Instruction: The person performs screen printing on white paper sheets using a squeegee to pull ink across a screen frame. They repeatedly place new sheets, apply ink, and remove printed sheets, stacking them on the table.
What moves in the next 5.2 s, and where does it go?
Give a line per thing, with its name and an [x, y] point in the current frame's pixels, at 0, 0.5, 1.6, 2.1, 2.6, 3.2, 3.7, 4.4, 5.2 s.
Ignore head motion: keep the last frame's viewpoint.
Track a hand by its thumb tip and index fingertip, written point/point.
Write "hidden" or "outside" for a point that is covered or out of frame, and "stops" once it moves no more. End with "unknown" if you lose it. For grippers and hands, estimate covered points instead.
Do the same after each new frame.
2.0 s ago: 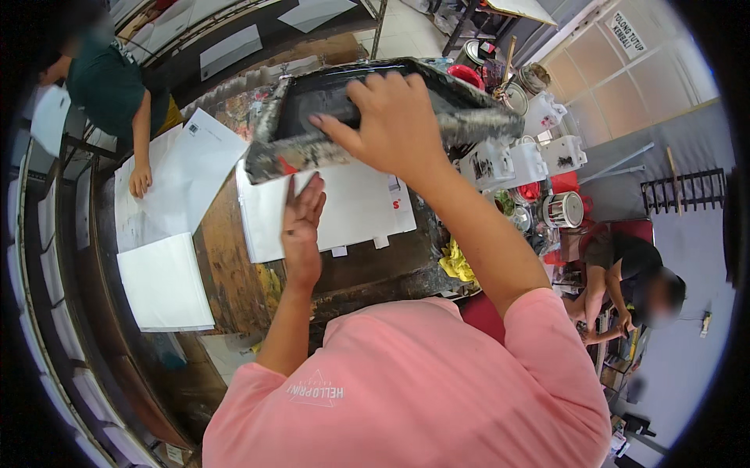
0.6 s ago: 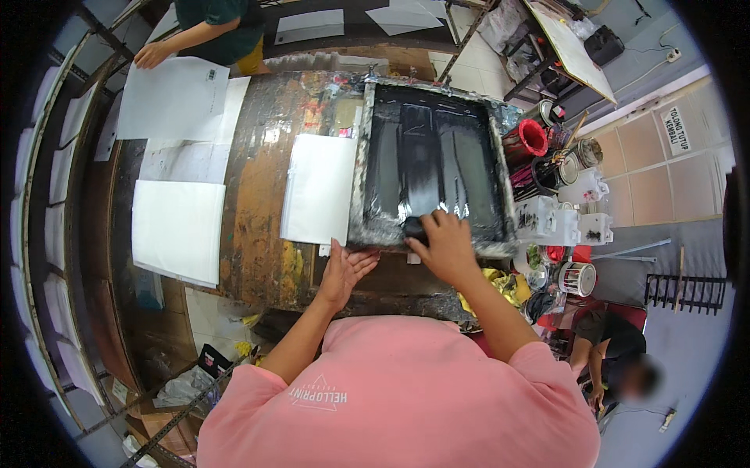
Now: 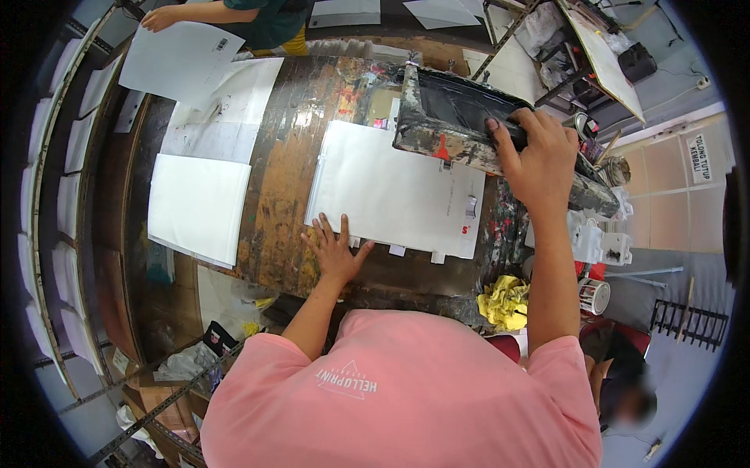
ink-stained screen printing frame: [492, 131] [494, 129] [497, 143] [459, 173] [456, 173] [477, 162] [496, 132] [498, 143] [495, 157]
small black squeegee: [518, 131] [522, 117] [512, 124] [446, 234] [449, 158] [490, 203] [524, 129] [519, 132] [490, 160]
white paper sheet: [396, 191] [401, 187] [203, 39] [203, 39] [203, 39] [203, 39] [203, 39] [203, 39] hidden
white paper sheet: hidden hidden [353, 180] [353, 180] [353, 180] [353, 180] [398, 189] [355, 169] [317, 2]
left hand: [374, 245]/[343, 214] [377, 209]/[345, 182] [399, 214]/[416, 177] [356, 224]/[373, 243] [356, 230]/[369, 249] [369, 240]/[405, 213] [370, 244]/[335, 216] [305, 194]/[280, 175] [359, 205]/[401, 200]
right hand: [490, 127]/[516, 122] [492, 110]/[520, 112] [466, 139]/[500, 126] [445, 241]/[440, 223] [447, 168]/[441, 154] [462, 209]/[483, 190] [496, 126]/[521, 119] [490, 126]/[515, 129] [460, 186]/[484, 161]

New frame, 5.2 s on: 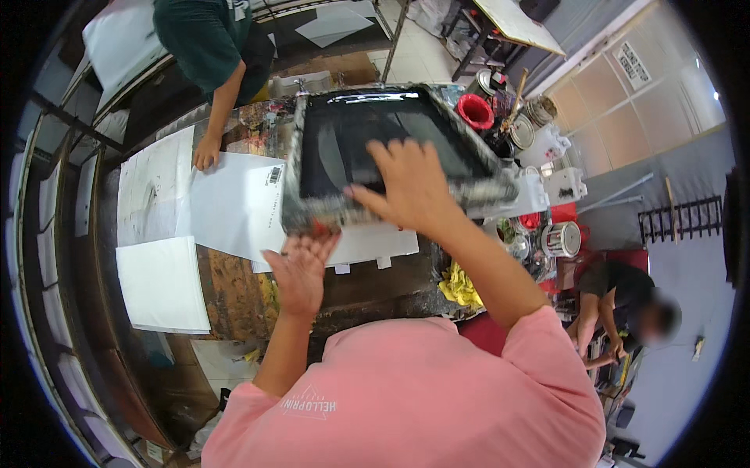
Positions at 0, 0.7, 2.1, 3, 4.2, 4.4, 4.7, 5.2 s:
ink-stained screen printing frame: [387, 152] [377, 176] [377, 176] [382, 131] [391, 127] [390, 129] [389, 121] [378, 171]
small black squeegee: [381, 158] [363, 127] [366, 172] [375, 107] [376, 106] [374, 103] [373, 101] [382, 231]
white paper sheet: [363, 242] [363, 242] [363, 242] [330, 217] [233, 226] stops
white paper sheet: hidden hidden hidden hidden [340, 215] [339, 218] [335, 211] [280, 219]
left hand: [273, 246]/[314, 227] [305, 268]/[333, 272] [309, 263]/[327, 273] [318, 277]/[281, 256] [366, 253]/[362, 232] [367, 255]/[364, 234] [371, 249]/[359, 224] [292, 260]/[324, 263]
right hand: [359, 195]/[377, 160] [361, 141]/[355, 126] [371, 188]/[361, 174] [336, 120]/[376, 102] [334, 120]/[376, 99] [333, 116]/[374, 97] [337, 112]/[374, 88] [384, 240]/[375, 222]

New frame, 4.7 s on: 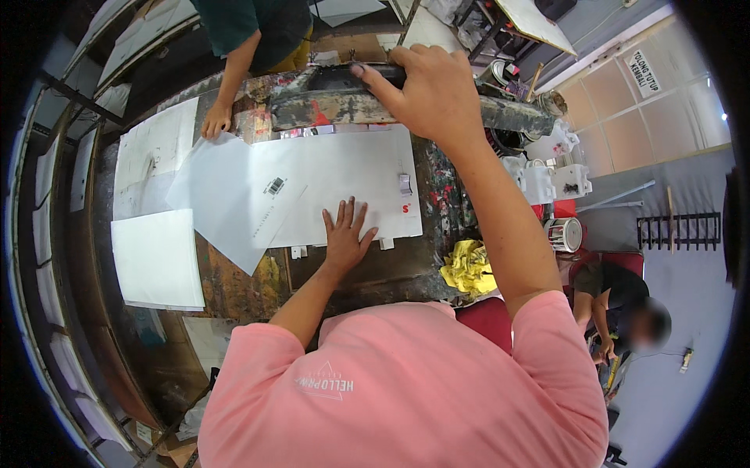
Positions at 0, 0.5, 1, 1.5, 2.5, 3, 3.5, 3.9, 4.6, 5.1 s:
ink-stained screen printing frame: [404, 99] [386, 150] [385, 156] [390, 148] [400, 97] [407, 108] [401, 111] [401, 108] [384, 153] [384, 153]
small black squeegee: [396, 74] [387, 210] [370, 145] [385, 207] [402, 72] [401, 88] [398, 80] [395, 87] [384, 214] [378, 152]
white paper sheet: [340, 187] [283, 191] [283, 191] [283, 191] [326, 187] [266, 188] [162, 78] stops
white paper sheet: hidden hidden hidden hidden hidden [373, 194] [339, 193] [337, 191] [284, 193] [284, 193]
left hand: [374, 228]/[364, 202] [294, 233]/[325, 239] [300, 241]/[320, 254] [294, 236]/[327, 235] [317, 229]/[279, 207] [241, 209]/[220, 196] [369, 235]/[369, 214] [371, 228]/[358, 198] [296, 238]/[322, 252] [301, 237]/[328, 244]
right hand: [361, 80]/[397, 62] [388, 219]/[381, 200] [371, 156]/[364, 142] [376, 220]/[387, 197] [366, 70]/[402, 65] [363, 96]/[400, 87] [358, 86]/[397, 76] [361, 99]/[396, 82] [384, 224]/[377, 210] [381, 164]/[371, 153]

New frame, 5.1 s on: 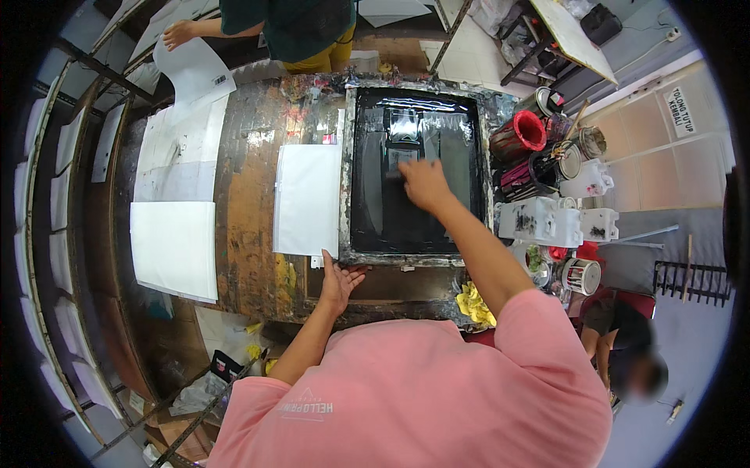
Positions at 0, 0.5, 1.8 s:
ink-stained screen printing frame: [416, 172] [425, 161] [445, 148]
small black squeegee: [410, 170] [440, 177] [447, 129]
white paper sheet: [308, 199] [308, 199] [292, 182]
left hand: [322, 249]/[348, 255] [334, 244]/[351, 211] [311, 232]/[301, 214]
right hand: [411, 183]/[402, 169] [409, 180]/[439, 168] [405, 133]/[443, 124]

